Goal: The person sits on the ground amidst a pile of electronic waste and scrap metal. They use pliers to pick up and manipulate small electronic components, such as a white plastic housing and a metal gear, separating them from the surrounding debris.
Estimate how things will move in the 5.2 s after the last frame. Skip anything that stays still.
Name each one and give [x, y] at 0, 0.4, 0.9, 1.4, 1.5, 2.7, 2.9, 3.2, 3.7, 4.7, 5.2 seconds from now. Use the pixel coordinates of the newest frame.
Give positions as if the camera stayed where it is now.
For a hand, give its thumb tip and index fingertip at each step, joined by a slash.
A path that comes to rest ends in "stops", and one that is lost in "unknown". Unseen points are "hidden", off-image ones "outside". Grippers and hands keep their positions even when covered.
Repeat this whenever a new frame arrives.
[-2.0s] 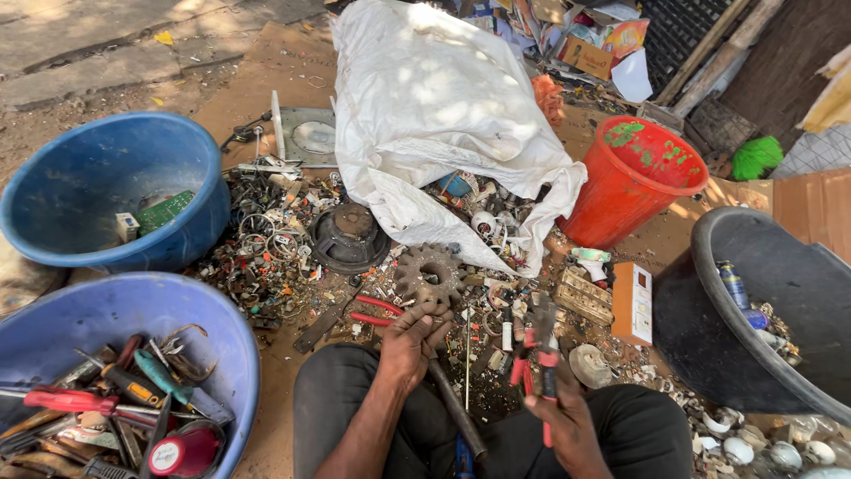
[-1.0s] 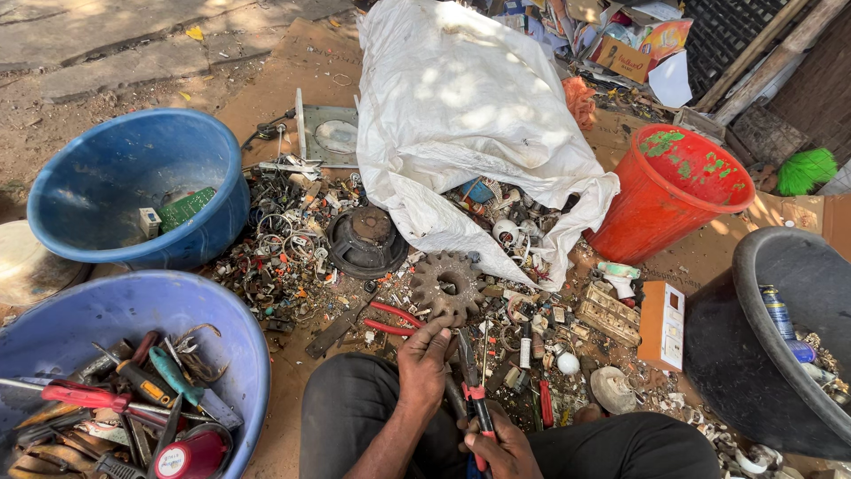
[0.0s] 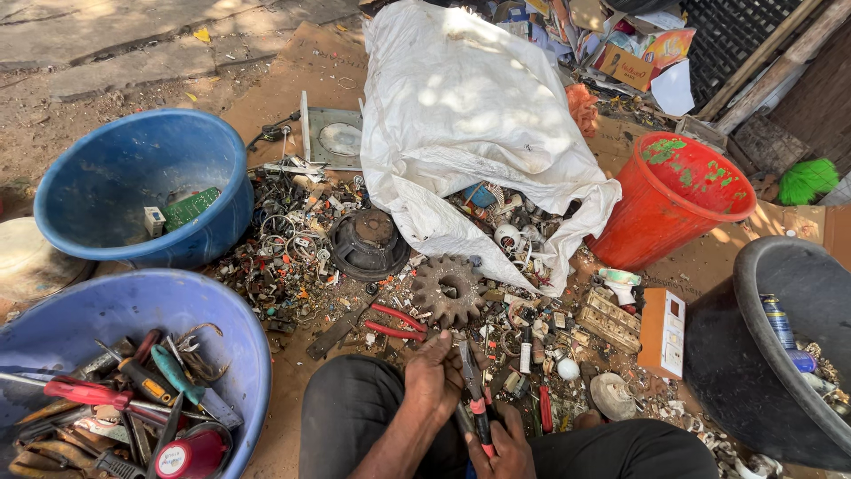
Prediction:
red and black pliers: [476, 404] [481, 409] [476, 393] [474, 393] [476, 394] [480, 391] [498, 385] [488, 387] [486, 383] [482, 375] [482, 375]
left hand: [443, 334]/[458, 340] [450, 337]/[457, 341] [434, 330]/[437, 333] [445, 335]/[445, 338] [444, 336]/[445, 338] [438, 331]/[443, 333] [437, 330]/[444, 328] [433, 329]/[441, 330] [475, 359]/[500, 367] [431, 322]/[424, 337] [430, 325]/[415, 310]
right hand: [471, 437]/[481, 420] [478, 451]/[477, 464] [477, 431]/[482, 392] [473, 427]/[480, 396] [472, 428]/[476, 417] [478, 437]/[473, 422] [487, 426]/[489, 408] [486, 424]/[493, 425] [525, 384]/[500, 375] outside/[801, 477] [547, 337]/[547, 337]

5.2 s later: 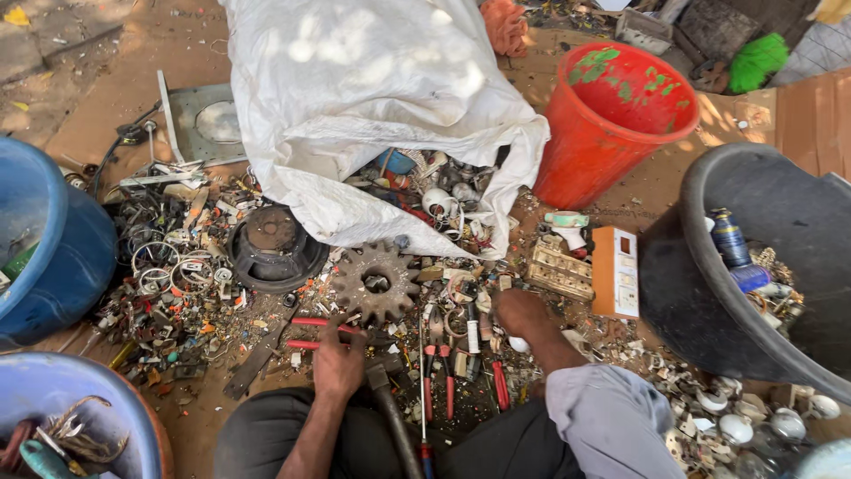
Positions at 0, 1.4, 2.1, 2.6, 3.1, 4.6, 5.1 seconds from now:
metal hammer: [390, 412] [390, 412] [390, 412] [390, 412] [390, 412] [395, 401] [408, 393]
small white plastic component: hidden hidden hidden hidden hidden [376, 310] [369, 292]
left hand: [361, 333]/[343, 317] [81, 450]/[91, 428] outside [353, 345]/[345, 321] [376, 332]/[362, 317] [359, 309]/[358, 299] [358, 307]/[356, 303]
right hand: [499, 311]/[500, 310] [419, 362]/[415, 345] [390, 353]/[390, 339] [552, 325]/[557, 317] [505, 291]/[510, 282] [392, 423]/[416, 408] [397, 391]/[402, 395]

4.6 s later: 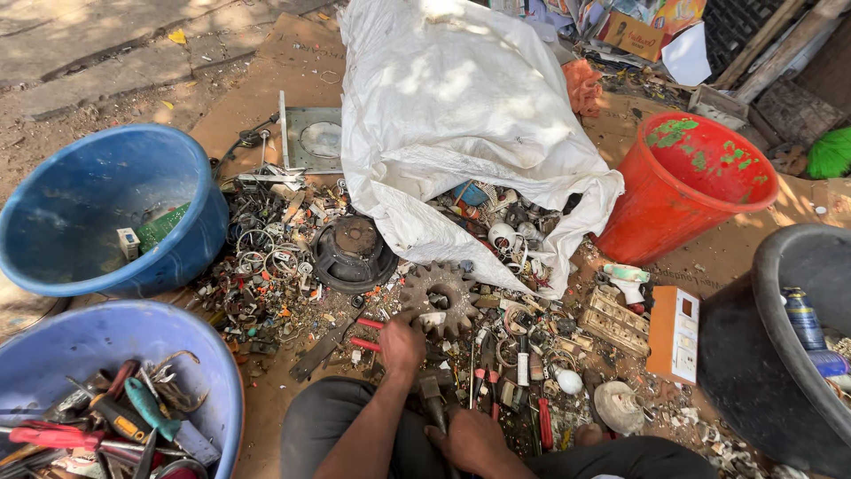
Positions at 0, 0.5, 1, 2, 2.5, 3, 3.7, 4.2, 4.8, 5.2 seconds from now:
metal hammer: [436, 410] [449, 406] [451, 326] [462, 319] [474, 318] [475, 308] [473, 346] [474, 346] [464, 319] [474, 313]
small white plastic component: [431, 319] [427, 301] [426, 303] hidden hidden hidden hidden hidden hidden hidden
left hand: [416, 316]/[416, 306] [415, 314]/[413, 309] [413, 315]/[415, 312] [381, 313]/[383, 315] [371, 308]/[371, 307] [379, 298]/[386, 300] [389, 303]/[390, 299] [312, 293]/[343, 282] [363, 282]/[383, 291] [363, 283]/[382, 286]
right hand: [432, 430]/[455, 421] [440, 400]/[442, 406] [453, 345]/[461, 319] [456, 339]/[460, 323] [459, 332]/[462, 309] [465, 325]/[471, 305] [467, 354]/[470, 344] [470, 357]/[478, 343] [457, 333]/[463, 312] [468, 328]/[469, 320]

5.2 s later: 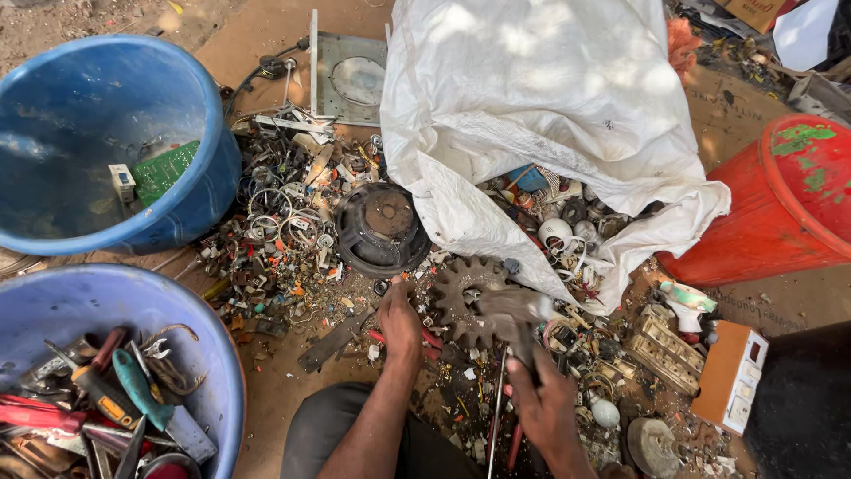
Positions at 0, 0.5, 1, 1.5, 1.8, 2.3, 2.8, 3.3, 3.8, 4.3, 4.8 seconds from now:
metal hammer: [519, 338] [514, 347] [502, 405] [480, 432] [478, 420] [475, 439] [490, 445] [490, 445] [490, 436] [482, 407] [495, 352]
left hand: [393, 283]/[413, 285] [429, 295]/[433, 294] [449, 326]/[467, 315] [460, 321]/[467, 315] [420, 296]/[420, 290] [405, 290]/[406, 284] [459, 326]/[463, 318] [459, 327]/[462, 316] [427, 292]/[429, 284] [430, 287]/[431, 284] [431, 283]/[435, 284]
right hand: [515, 364]/[514, 349] [509, 368]/[507, 354] [495, 418]/[489, 425] [473, 440]/[476, 446] [465, 428]/[465, 412] [418, 409]/[416, 404] outside [579, 473]/[587, 465] [488, 461]/[494, 438] [496, 436]/[482, 424] [503, 364]/[498, 374]

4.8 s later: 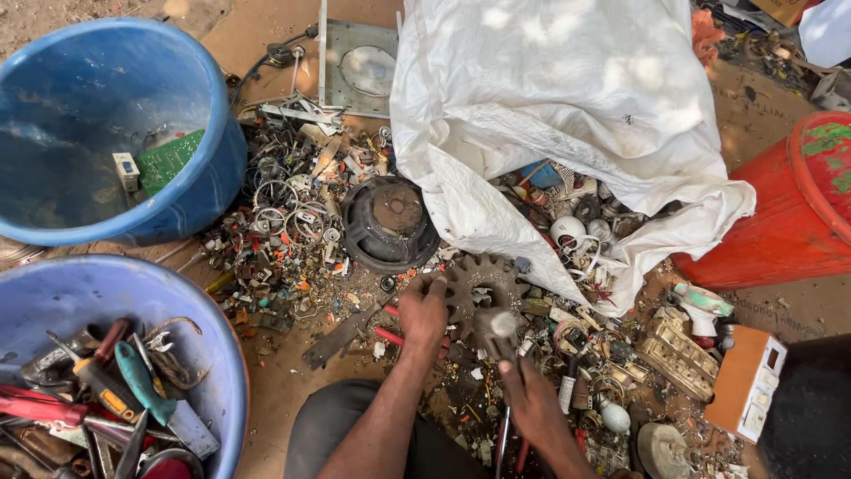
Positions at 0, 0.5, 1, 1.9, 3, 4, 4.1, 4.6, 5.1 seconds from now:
metal hammer: [504, 349] [505, 339] [531, 360] [484, 418] [588, 459] [715, 462] [731, 465] [691, 436] [671, 430]
blue-handled screwdriver: [503, 439] [503, 439] [503, 439] [503, 439] [503, 439] [609, 406] [618, 394] [607, 407] [607, 407]
left hand: [440, 278]/[444, 279] [443, 279]/[444, 279] [452, 293]/[455, 286] [472, 323]/[471, 321] [451, 368]/[440, 349] [606, 421]/[599, 407] [621, 401]/[611, 392] [596, 313]/[579, 313] [555, 361]/[558, 354]
right hand: [513, 361]/[506, 371] [508, 355]/[507, 373] [528, 376]/[517, 387] [474, 427]/[478, 440] [583, 478]/[572, 448] [712, 457]/[698, 448] [722, 460]/[708, 456] [691, 446]/[675, 432] [667, 434]/[650, 415]

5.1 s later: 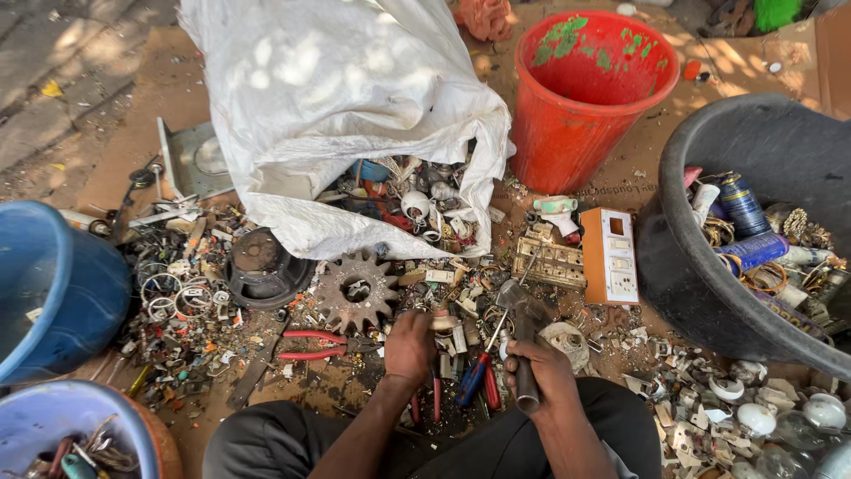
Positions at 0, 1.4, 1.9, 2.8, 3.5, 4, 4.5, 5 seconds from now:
metal hammer: [524, 339] [398, 408] [417, 399] [389, 401] [395, 410] stops
pink and cream round bulb holder: [441, 322] [374, 368] [375, 340] [386, 341] [386, 348] [389, 361] [393, 363] [386, 365]
left hand: [425, 326]/[426, 318] [382, 355]/[397, 369] [378, 361]/[363, 325] [377, 371]/[361, 323] [384, 352]/[385, 343] [383, 338]/[392, 354] stops
right hand: [513, 345]/[513, 335] [369, 390]/[376, 357] [407, 357]/[407, 354] [410, 348]/[412, 334] [397, 363]/[392, 344] [403, 360]/[399, 354] [404, 368]/[403, 352] [390, 364]/[388, 351]

